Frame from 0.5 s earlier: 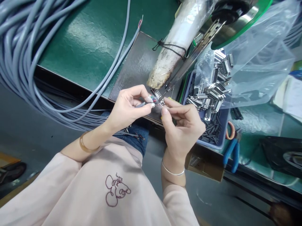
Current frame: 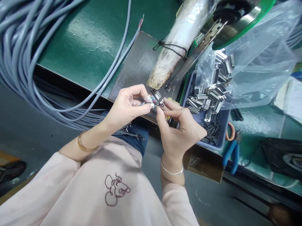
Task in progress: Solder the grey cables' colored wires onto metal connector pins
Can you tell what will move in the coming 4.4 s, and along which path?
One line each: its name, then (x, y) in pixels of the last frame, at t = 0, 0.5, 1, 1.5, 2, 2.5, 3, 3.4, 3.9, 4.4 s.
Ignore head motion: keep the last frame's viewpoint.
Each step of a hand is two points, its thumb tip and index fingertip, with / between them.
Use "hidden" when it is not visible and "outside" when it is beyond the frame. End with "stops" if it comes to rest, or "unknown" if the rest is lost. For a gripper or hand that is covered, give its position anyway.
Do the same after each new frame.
grey cable with metal connector: (156, 99) (155, 100) (153, 118) (135, 142) (135, 142) (135, 142) (135, 142) (135, 142) (135, 142) hidden
grey cable with exposed colored wires: (134, 38) (134, 38) (134, 38) (134, 38) (120, 45) (212, 196) (142, 115) (149, 123) (144, 116) (144, 116)
metal connector: hidden hidden hidden hidden hidden hidden hidden hidden (213, 116) (217, 126)
left hand: (155, 109)/(146, 104) (152, 111)/(146, 107) (147, 124)/(147, 130) (133, 127)/(136, 129) (95, 87)/(94, 82) (187, 219)/(190, 202) (137, 124)/(141, 118) (152, 132)/(151, 127) (151, 128)/(145, 122) (152, 127)/(143, 121)
right hand: (157, 108)/(159, 115) (156, 109)/(158, 115) (170, 125)/(170, 129) (189, 145)/(205, 138) (199, 117)/(201, 123) (192, 113)/(193, 116) (199, 114)/(204, 118) (210, 115)/(214, 120) (211, 114)/(223, 122) (225, 128)/(236, 144)

